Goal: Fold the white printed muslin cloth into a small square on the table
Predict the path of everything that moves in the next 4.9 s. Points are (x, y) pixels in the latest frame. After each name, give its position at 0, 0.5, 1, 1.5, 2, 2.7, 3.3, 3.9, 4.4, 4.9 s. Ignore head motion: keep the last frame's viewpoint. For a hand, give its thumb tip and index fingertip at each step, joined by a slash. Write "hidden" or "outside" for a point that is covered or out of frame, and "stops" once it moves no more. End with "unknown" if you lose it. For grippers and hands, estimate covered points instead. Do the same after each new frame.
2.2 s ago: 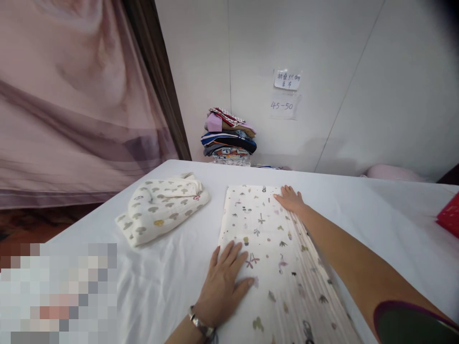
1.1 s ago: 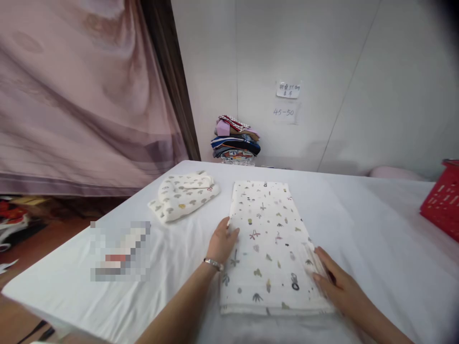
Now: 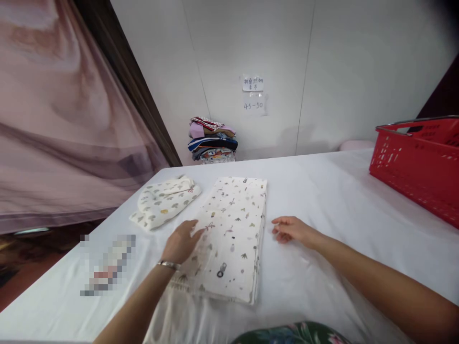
white printed muslin cloth: (231, 225) (226, 224) (227, 223) (226, 225) (225, 218) stops
left hand: (202, 231)/(199, 225) (262, 271)/(256, 266) (257, 264)/(256, 269) (255, 243)/(253, 249) (265, 197)/(260, 190) (255, 193)/(255, 195) (259, 187)/(258, 196) (262, 191)/(259, 193) (260, 190)/(259, 195) (259, 188)/(259, 195)
right hand: (274, 228)/(272, 225) (263, 207)/(264, 208) (261, 195)/(261, 197) (262, 194)/(261, 198) (265, 196)/(260, 194) (266, 190)/(266, 189) (262, 180)/(263, 183) (264, 180)/(265, 182) (269, 184)/(267, 184) (265, 182)/(264, 187)

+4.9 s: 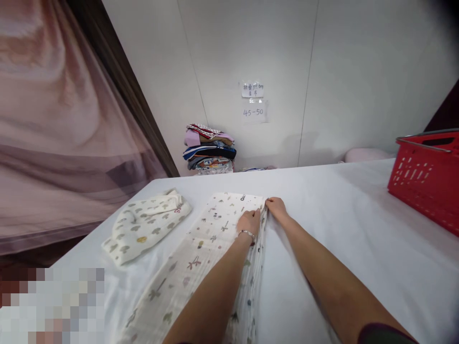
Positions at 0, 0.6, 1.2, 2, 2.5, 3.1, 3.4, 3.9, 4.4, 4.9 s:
white printed muslin cloth: (215, 250) (229, 252) (232, 248) (217, 239) (216, 239) (216, 241) (217, 241) (216, 243) (216, 250) (217, 275)
left hand: (258, 210)/(258, 217) (248, 202)/(246, 197) (249, 200)/(242, 195) (262, 219)/(260, 220) (262, 222)/(260, 217) (261, 223)/(262, 214) (261, 218)/(262, 217) (263, 213)/(264, 220) (270, 235)/(269, 223) (246, 238)/(242, 226)
right hand: (265, 201)/(265, 206) (268, 201)/(265, 205) (267, 199)/(267, 199) (268, 198)/(266, 200) (269, 199)/(266, 200) (269, 199)/(265, 200) (269, 200)/(266, 199) (268, 201)/(266, 198) (270, 201)/(268, 198) (272, 216)/(270, 210)

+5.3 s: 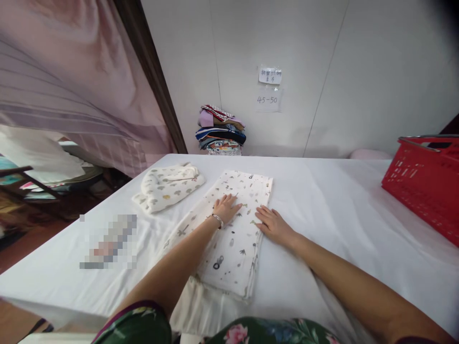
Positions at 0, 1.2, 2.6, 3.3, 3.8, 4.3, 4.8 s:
white printed muslin cloth: (228, 227) (228, 227) (229, 212) (231, 210) (232, 211) (231, 216) (231, 216)
left hand: (242, 205)/(236, 197) (218, 221)/(212, 208) (237, 232)/(236, 217) (237, 233)/(236, 218) (236, 233)/(236, 217) (237, 234)/(236, 218) (218, 212)/(213, 202)
right hand: (258, 225)/(253, 215) (236, 291)/(224, 268) (270, 180)/(271, 181) (268, 180)/(270, 181) (270, 179)/(270, 180) (257, 188)/(256, 182) (254, 194)/(257, 187)

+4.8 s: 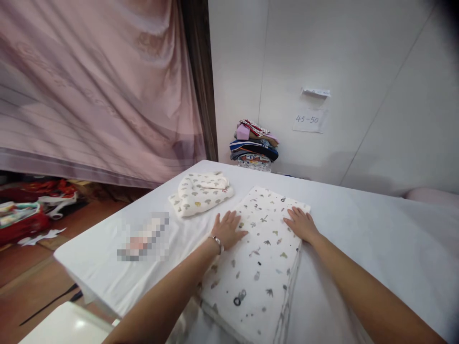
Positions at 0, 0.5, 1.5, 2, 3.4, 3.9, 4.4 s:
left hand: (247, 233)/(241, 219) (233, 236)/(229, 223) (211, 243)/(206, 236) (293, 297)/(284, 280) (289, 261)/(284, 261) (292, 262)/(289, 251) (295, 262)/(291, 255)
right hand: (286, 219)/(288, 211) (284, 243)/(281, 233) outside/(265, 332) (304, 276)/(303, 276) (303, 285)/(296, 271) (303, 286)/(295, 272) (302, 287)/(294, 275)

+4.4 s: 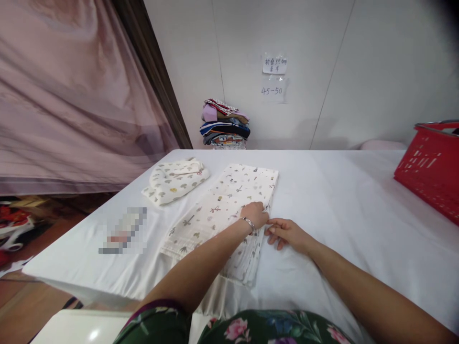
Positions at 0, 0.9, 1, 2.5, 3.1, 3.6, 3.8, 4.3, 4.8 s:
left hand: (265, 215)/(263, 212) (271, 217)/(264, 211) (269, 216)/(264, 211) (258, 240)/(255, 240) (260, 251)/(261, 236) (214, 224)/(216, 217) (199, 209)/(198, 204) (207, 196)/(205, 199) (212, 189)/(209, 192)
right hand: (269, 230)/(265, 224) (270, 229)/(266, 229) (270, 229)/(270, 233) (269, 229)/(267, 230) (258, 215)/(255, 201) (262, 209)/(259, 201) (273, 184)/(272, 178) (270, 177)/(274, 173) (269, 169)/(272, 165)

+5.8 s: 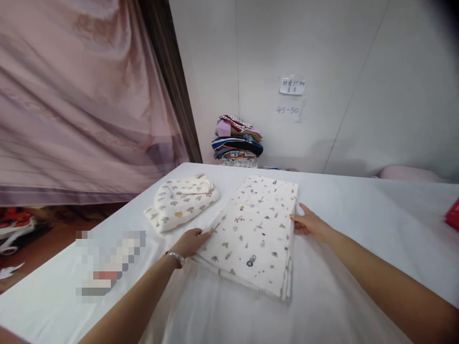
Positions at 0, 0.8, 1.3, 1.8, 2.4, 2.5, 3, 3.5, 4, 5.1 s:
white printed muslin cloth: (257, 223) (259, 234) stops
left hand: (213, 233)/(206, 242) (209, 258)/(204, 253) (248, 274)/(246, 258) (293, 306)/(293, 280) (293, 308)/(296, 282) (292, 308)/(297, 283) (294, 311)/(296, 283) (293, 310)/(293, 283) (296, 316)/(294, 284) (180, 276)/(184, 270)
right hand: (290, 215)/(301, 205) (299, 302)/(297, 260) (309, 250)/(308, 253) (293, 229)/(298, 235) (293, 229)/(298, 235) (293, 228)/(297, 234) (294, 216)/(296, 217) (281, 205)/(285, 201) (283, 198)/(288, 193) (287, 342)/(268, 309)

